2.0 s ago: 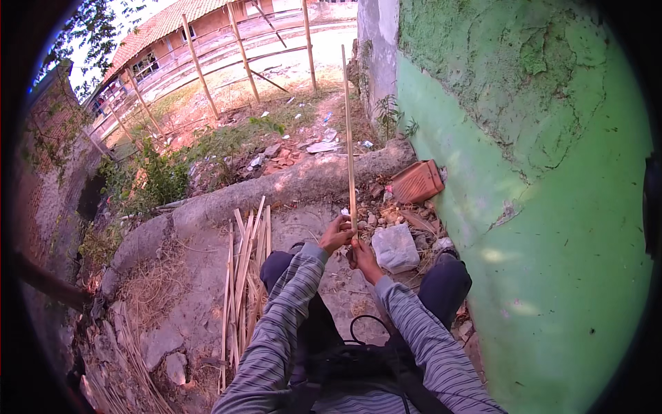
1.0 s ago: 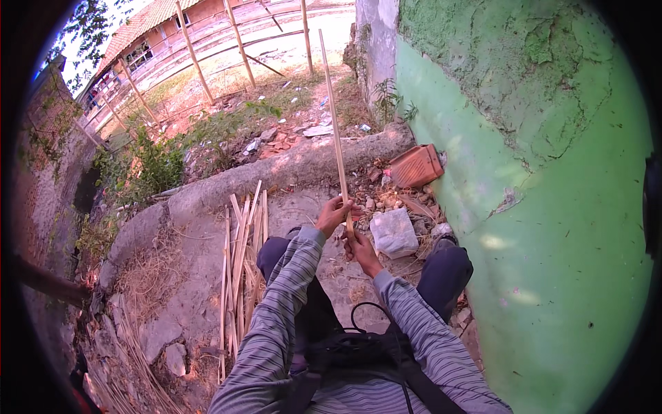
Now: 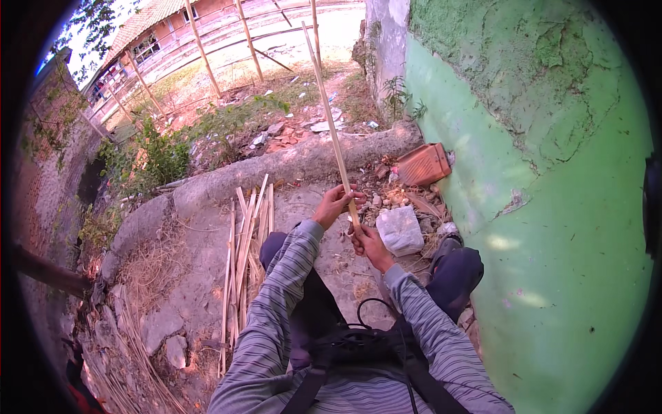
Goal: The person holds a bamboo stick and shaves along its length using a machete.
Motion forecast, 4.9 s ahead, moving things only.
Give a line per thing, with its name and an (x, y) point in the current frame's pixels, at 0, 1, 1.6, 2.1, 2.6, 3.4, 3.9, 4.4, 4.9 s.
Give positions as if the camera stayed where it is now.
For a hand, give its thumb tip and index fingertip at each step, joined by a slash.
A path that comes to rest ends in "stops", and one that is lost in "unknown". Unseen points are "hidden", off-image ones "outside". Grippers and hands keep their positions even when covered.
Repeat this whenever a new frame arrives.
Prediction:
long thin bamboo stick: (332, 126) (314, 117) (321, 111) (310, 103) (340, 95) (283, 114) (300, 241) (315, 255) (345, 253)
machete with brown handle: hidden hidden (399, 284) (399, 284) (399, 284) (399, 284) (399, 284) (383, 284) (382, 282)
left hand: (352, 192)/(356, 187) (313, 103)/(322, 111) (309, 56)/(321, 67) outside (335, 50)/(354, 60) (358, 170)/(357, 148) (307, 246)/(303, 253) (317, 253)/(318, 268) (340, 252)/(339, 273)
right hand: (356, 226)/(350, 235) (355, 258)/(350, 264) (362, 280)/(361, 280) (371, 290)/(373, 287) (359, 229)/(355, 230) (405, 178)/(399, 184) (413, 193)/(411, 196) (385, 317)/(390, 309) (386, 314)/(395, 304)

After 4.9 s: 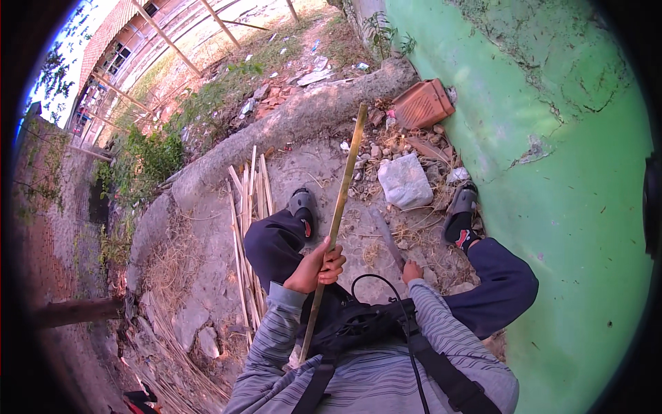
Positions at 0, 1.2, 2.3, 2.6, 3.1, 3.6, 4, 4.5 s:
long thin bamboo stick: (333, 236) (363, 245) (362, 254) (360, 256) (355, 265) stops
machete with brown handle: (391, 243) (376, 215) (368, 228) (370, 226) (388, 213) (369, 227) (397, 205) (383, 218)
left hand: (326, 235)/(329, 260) (369, 240)/(373, 249) (364, 254)/(358, 267) (361, 258)/(355, 270) (357, 268)/(349, 276) (357, 260)/(351, 270) (357, 267)/(350, 276) (363, 266)/(357, 269)
right hand: (401, 273)/(409, 262) (410, 238)/(422, 236) (399, 241)/(416, 237) (397, 243)/(414, 239) (405, 235)/(422, 231) (393, 247)/(411, 242) (403, 236)/(420, 232) (399, 244)/(414, 238)

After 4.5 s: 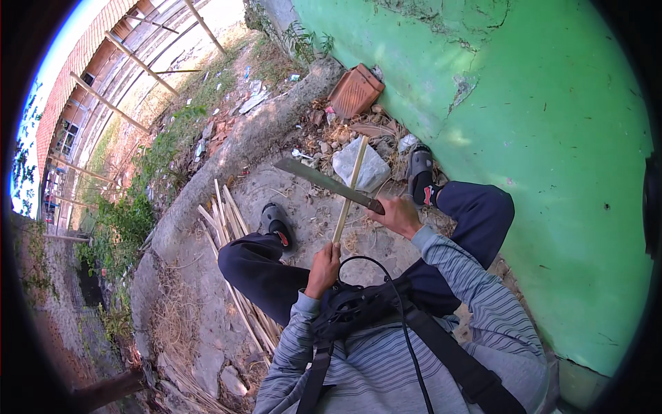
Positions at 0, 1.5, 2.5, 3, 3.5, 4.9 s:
long thin bamboo stick: (335, 245) (336, 245) (337, 253) (329, 266) (332, 260) (325, 272)
machete with brown handle: (334, 186) (326, 206) (328, 208) (345, 178) (340, 187) (343, 182)
left hand: (340, 246)/(337, 251) (339, 250)/(337, 254) (339, 255)/(336, 265) (332, 266)/(330, 277) (337, 264)/(333, 267) (329, 275)/(326, 280)
right hand: (367, 214)/(380, 206) (375, 222)/(375, 216) (376, 216)/(378, 212) (384, 204)/(386, 200) (379, 212)/(381, 209) (383, 200)/(385, 199)

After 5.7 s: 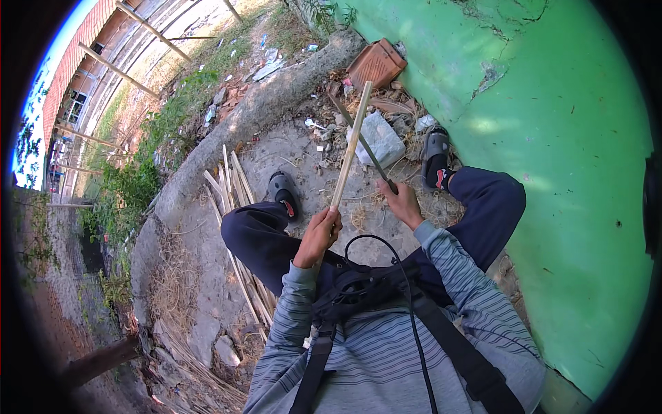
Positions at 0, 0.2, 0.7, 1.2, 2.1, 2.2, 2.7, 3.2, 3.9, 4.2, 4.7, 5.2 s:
long thin bamboo stick: (332, 212) (332, 214) (348, 219) (347, 230) (334, 223) (334, 221) (332, 221) (334, 220) (326, 233) (328, 229) (324, 239) (320, 249)
machete with brown handle: (365, 146) (391, 140) (395, 133) (411, 129) (333, 172) (326, 189) (323, 188) (323, 196) (341, 161) (325, 193) (329, 181) (343, 156)
left hand: (333, 206)/(337, 225) (335, 209)/(338, 223) (354, 218)/(361, 227) (339, 258)/(338, 264) (336, 223)/(330, 236) (337, 222)/(330, 236) (335, 220)/(331, 234) (336, 219)/(331, 233) (329, 232)/(324, 247) (330, 231)/(325, 245) (327, 239)/(321, 254) (323, 250)/(317, 265)
right hand: (377, 184)/(389, 198) (381, 176)/(383, 187) (371, 170)/(369, 171) (384, 156)/(384, 158) (374, 201)/(378, 195) (372, 208)/(376, 202) (369, 209)/(373, 204) (371, 208)/(375, 203) (381, 192)/(384, 188) (375, 204)/(377, 197) (378, 201)/(380, 192) (385, 185)/(387, 179)

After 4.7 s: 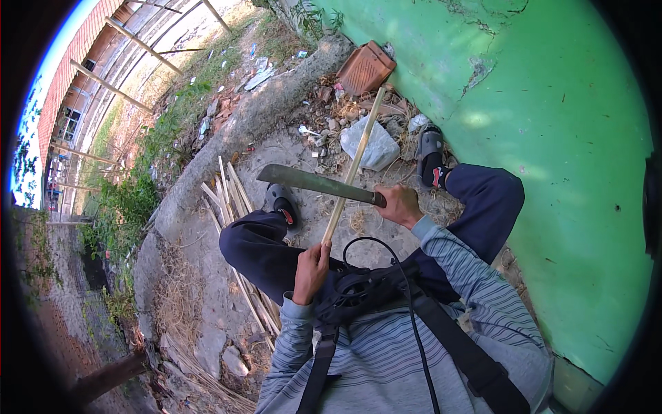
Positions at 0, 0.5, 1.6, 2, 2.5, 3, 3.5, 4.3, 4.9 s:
long thin bamboo stick: (325, 243) (322, 254) (315, 263) (314, 271) (311, 276) (283, 270) (289, 244) (316, 227) (317, 223)
machete with brown handle: (327, 185) (340, 160) (362, 126) (363, 126) (348, 144) (381, 93) (315, 130) (314, 175) (304, 189)
left hand: (328, 243)/(323, 258) (324, 254)/(319, 270) (310, 277)/(307, 294) (311, 283)/(306, 299) (308, 288)/(304, 305) (283, 279)/(281, 294) (293, 246)/(287, 253) (321, 222)/(323, 230) (320, 222)/(322, 232)
right hand: (377, 203)/(378, 194) (383, 187)/(385, 181) (393, 165)/(396, 161) (395, 163)/(400, 159) (388, 169)/(393, 166) (396, 146)/(403, 149) (352, 182)/(350, 164) (359, 210)/(361, 200) (359, 207)/(362, 200)

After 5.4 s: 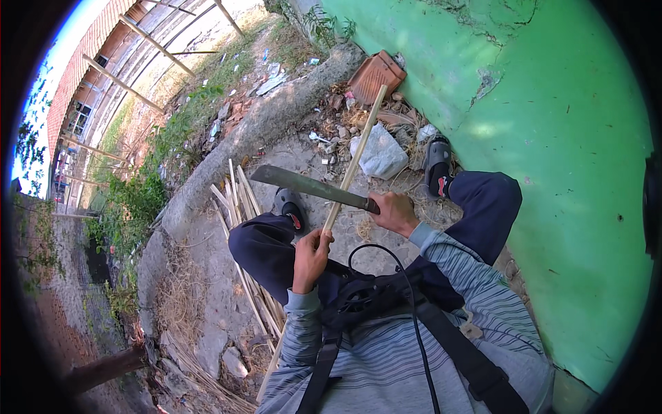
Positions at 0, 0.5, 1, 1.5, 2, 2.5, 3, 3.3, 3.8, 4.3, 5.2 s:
long thin bamboo stick: (324, 235) (319, 243) (318, 249) (322, 244) (322, 235) (325, 239) (322, 249) (318, 254) (312, 261) (237, 265) (209, 138)
machete with brown handle: (321, 189) (327, 181) (336, 171) (337, 169) (317, 196) (321, 186) (333, 158) (332, 160) (350, 138) (385, 78) (362, 118)
left hand: (328, 231)/(329, 242) (321, 242)/(324, 253) (321, 247)/(323, 257) (324, 243)/(326, 257) (321, 235)/(321, 249) (324, 238)/(325, 252) (322, 247)/(322, 262) (320, 254)/(320, 269) (309, 269)/(311, 285) (246, 262)/(243, 263) (211, 143)/(210, 136)
right hand: (372, 210)/(374, 204) (375, 203)/(377, 196) (379, 198)/(381, 195) (378, 200)/(379, 194) (372, 209)/(370, 199) (373, 204)/(375, 198) (380, 188)/(381, 183) (378, 192)/(378, 185) (387, 171)/(391, 168) (394, 142)/(394, 134) (388, 175)/(392, 169)

